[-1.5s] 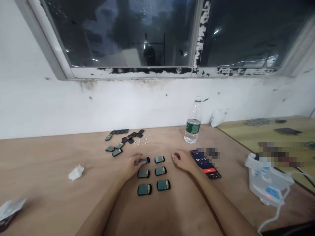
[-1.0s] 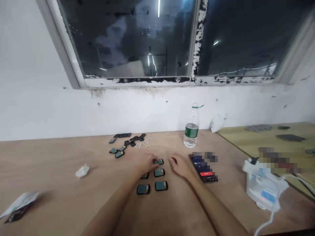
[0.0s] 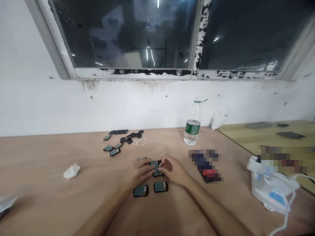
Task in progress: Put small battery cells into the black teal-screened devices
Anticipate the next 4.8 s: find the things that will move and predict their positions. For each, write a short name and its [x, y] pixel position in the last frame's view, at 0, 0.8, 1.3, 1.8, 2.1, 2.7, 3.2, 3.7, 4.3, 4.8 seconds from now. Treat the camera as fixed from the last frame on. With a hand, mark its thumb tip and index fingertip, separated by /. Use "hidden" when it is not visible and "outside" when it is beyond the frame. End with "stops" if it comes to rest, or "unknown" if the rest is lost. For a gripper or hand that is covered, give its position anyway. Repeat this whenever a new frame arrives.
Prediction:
black teal-screened device: [141, 174] [141, 174] [141, 174] [141, 172] [146, 169] [152, 170] [152, 169] [144, 172] hidden hidden
small yellow and silver battery: [160, 164] [177, 158] hidden hidden hidden hidden hidden hidden hidden hidden
small yellow and silver battery: hidden hidden hidden [145, 172] [150, 168] [156, 169] [159, 168] [176, 160] hidden hidden
left hand: [152, 170]/[154, 167] [156, 162]/[154, 161] [145, 169]/[144, 171] [141, 178]/[141, 172] [146, 172]/[145, 171] [151, 173]/[153, 172] [150, 173]/[151, 172] [143, 176]/[142, 174] [158, 177]/[158, 171] [155, 176]/[154, 175]
right hand: [159, 168]/[161, 165] [178, 158]/[176, 160] [176, 152]/[175, 154] [174, 154]/[172, 157] [168, 160]/[165, 163] [158, 174]/[156, 167] [160, 168]/[161, 168] [179, 159]/[177, 161] [171, 156]/[170, 161] [163, 173]/[161, 170]

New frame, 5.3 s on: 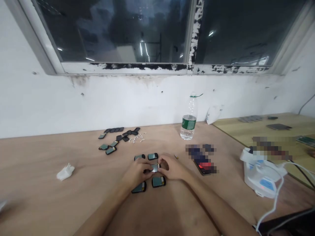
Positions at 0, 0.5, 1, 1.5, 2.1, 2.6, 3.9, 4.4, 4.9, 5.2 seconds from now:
black teal-screened device: [139, 187] [139, 187] [139, 187] [139, 187] [139, 187] [139, 187] [139, 185] [140, 186] [145, 176] [149, 171]
black teal-screened device: [158, 181] [158, 181] [159, 181] [156, 171] [153, 168] [154, 168] [159, 184] stops
small yellow and silver battery: [158, 167] [165, 156] [171, 152] hidden hidden hidden hidden hidden hidden hidden
small yellow and silver battery: [163, 180] [163, 180] [163, 180] [160, 170] [157, 167] [158, 167] [170, 153] hidden hidden hidden
small yellow and silver battery: [143, 186] [143, 186] [143, 186] [143, 186] [143, 186] [143, 186] [143, 185] [144, 185] [149, 176] [152, 169]
left hand: [152, 172]/[153, 171] [153, 172]/[154, 169] [159, 185]/[161, 178] [156, 176]/[157, 172] [152, 171]/[154, 169] [152, 171]/[153, 169] [144, 198]/[141, 189] [140, 197]/[138, 188] unknown
right hand: [160, 169]/[160, 165] [165, 158]/[165, 158] [173, 149]/[171, 150] [166, 157]/[167, 159] [158, 173]/[157, 165] [158, 173]/[158, 166] [171, 150]/[170, 152] [169, 157]/[165, 157] [168, 154]/[164, 154] [153, 177]/[153, 169]

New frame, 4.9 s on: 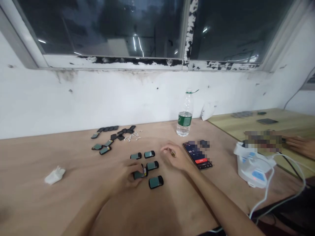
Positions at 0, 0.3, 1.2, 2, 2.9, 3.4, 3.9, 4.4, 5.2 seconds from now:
black teal-screened device: [136, 156] [136, 156] [136, 156] [136, 156] [136, 156] [136, 156] [136, 157] [133, 157] [148, 165]
black teal-screened device: [142, 176] [145, 170] [144, 172] [135, 190] stops
small yellow and silver battery: [145, 175] [148, 168] [147, 169] [161, 156] [172, 147] hidden hidden hidden hidden
right hand: [164, 152]/[161, 152] [150, 176]/[150, 168] [149, 172]/[150, 170] [164, 157]/[160, 158] [171, 145]/[169, 148] [171, 159]/[162, 157] [168, 159]/[161, 154] [168, 159]/[163, 158] [153, 163]/[153, 159]

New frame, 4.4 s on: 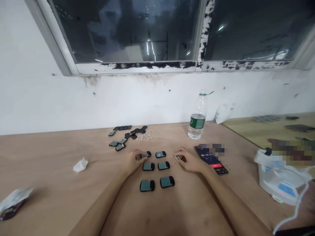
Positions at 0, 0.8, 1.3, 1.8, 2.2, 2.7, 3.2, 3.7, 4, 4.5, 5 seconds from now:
black teal-screened device: [146, 155] [160, 163] [159, 161] [159, 159] [147, 151] [146, 155] stops
small yellow and silver battery: hidden [166, 159] [164, 158] [163, 157] [151, 150] hidden hidden hidden hidden hidden hidden
left hand: [147, 157]/[145, 156] [157, 167]/[159, 167] [157, 166]/[159, 166] [157, 165]/[159, 164] [148, 153]/[146, 153] [150, 153]/[147, 154] [159, 157]/[159, 155] [163, 163]/[165, 162] [163, 162]/[164, 163] [162, 162]/[163, 161] [162, 155]/[161, 155]
right hand: [179, 160]/[174, 158] [165, 161]/[165, 158] [164, 161]/[162, 157] [164, 163]/[160, 160] [187, 152]/[178, 150] [180, 160]/[176, 157] [176, 158]/[170, 155] [168, 159]/[165, 156] [167, 158]/[166, 155] [168, 162]/[163, 156] [182, 156]/[176, 153]

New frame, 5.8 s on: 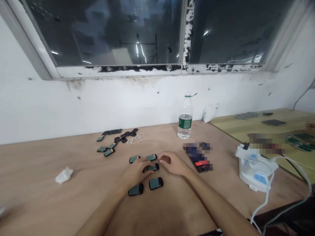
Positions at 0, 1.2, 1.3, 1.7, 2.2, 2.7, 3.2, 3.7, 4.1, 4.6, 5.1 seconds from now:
black teal-screened device: [138, 169] [138, 169] [138, 169] [138, 169] [142, 168] [149, 167] [149, 168] [147, 167] [138, 168] stops
black teal-screened device: [136, 190] [136, 190] [136, 190] [136, 190] [136, 190] [136, 190] [136, 190] [136, 190] [136, 190] [136, 190] [142, 185]
left hand: [153, 171]/[154, 168] [143, 165]/[143, 165] [139, 167]/[139, 166] [136, 173]/[136, 173] [140, 170]/[141, 168] [146, 171]/[147, 171] [147, 172]/[149, 172] [146, 171]/[146, 170] [138, 170]/[136, 169] [138, 182]/[137, 182] [142, 189]/[144, 185]
right hand: [161, 161]/[159, 160] [175, 156]/[167, 155] [174, 157]/[167, 156] [170, 162]/[164, 162] [165, 164]/[161, 160] [156, 165]/[157, 160] [152, 165]/[151, 163] [153, 171]/[148, 162] [175, 152]/[171, 151] [172, 156]/[169, 157] [164, 155]/[162, 156]

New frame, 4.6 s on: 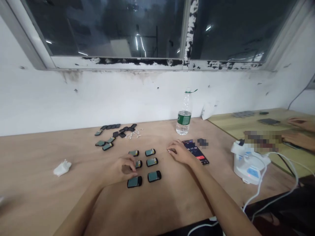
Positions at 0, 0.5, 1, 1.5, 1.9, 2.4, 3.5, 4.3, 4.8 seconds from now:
black teal-screened device: [134, 182] [140, 177] [144, 165] [145, 165] [145, 163] [136, 176] hidden hidden hidden
black teal-screened device: [155, 176] [155, 176] [155, 176] [155, 176] [155, 176] [155, 176] [154, 178] [152, 177] [150, 169]
left hand: [137, 176]/[135, 175] [140, 181]/[142, 178] [141, 168]/[146, 167] [144, 168]/[146, 168] [143, 167]/[145, 166] [136, 181]/[136, 178] [154, 183]/[153, 179] [152, 181]/[152, 177] [149, 172]/[150, 170]
right hand: [170, 151]/[167, 152] [163, 150]/[160, 150] [151, 159]/[151, 160] [149, 161]/[150, 163] [150, 167]/[147, 164] [171, 149]/[169, 148] [160, 171]/[153, 174] [164, 166]/[163, 166] [156, 162]/[153, 163]

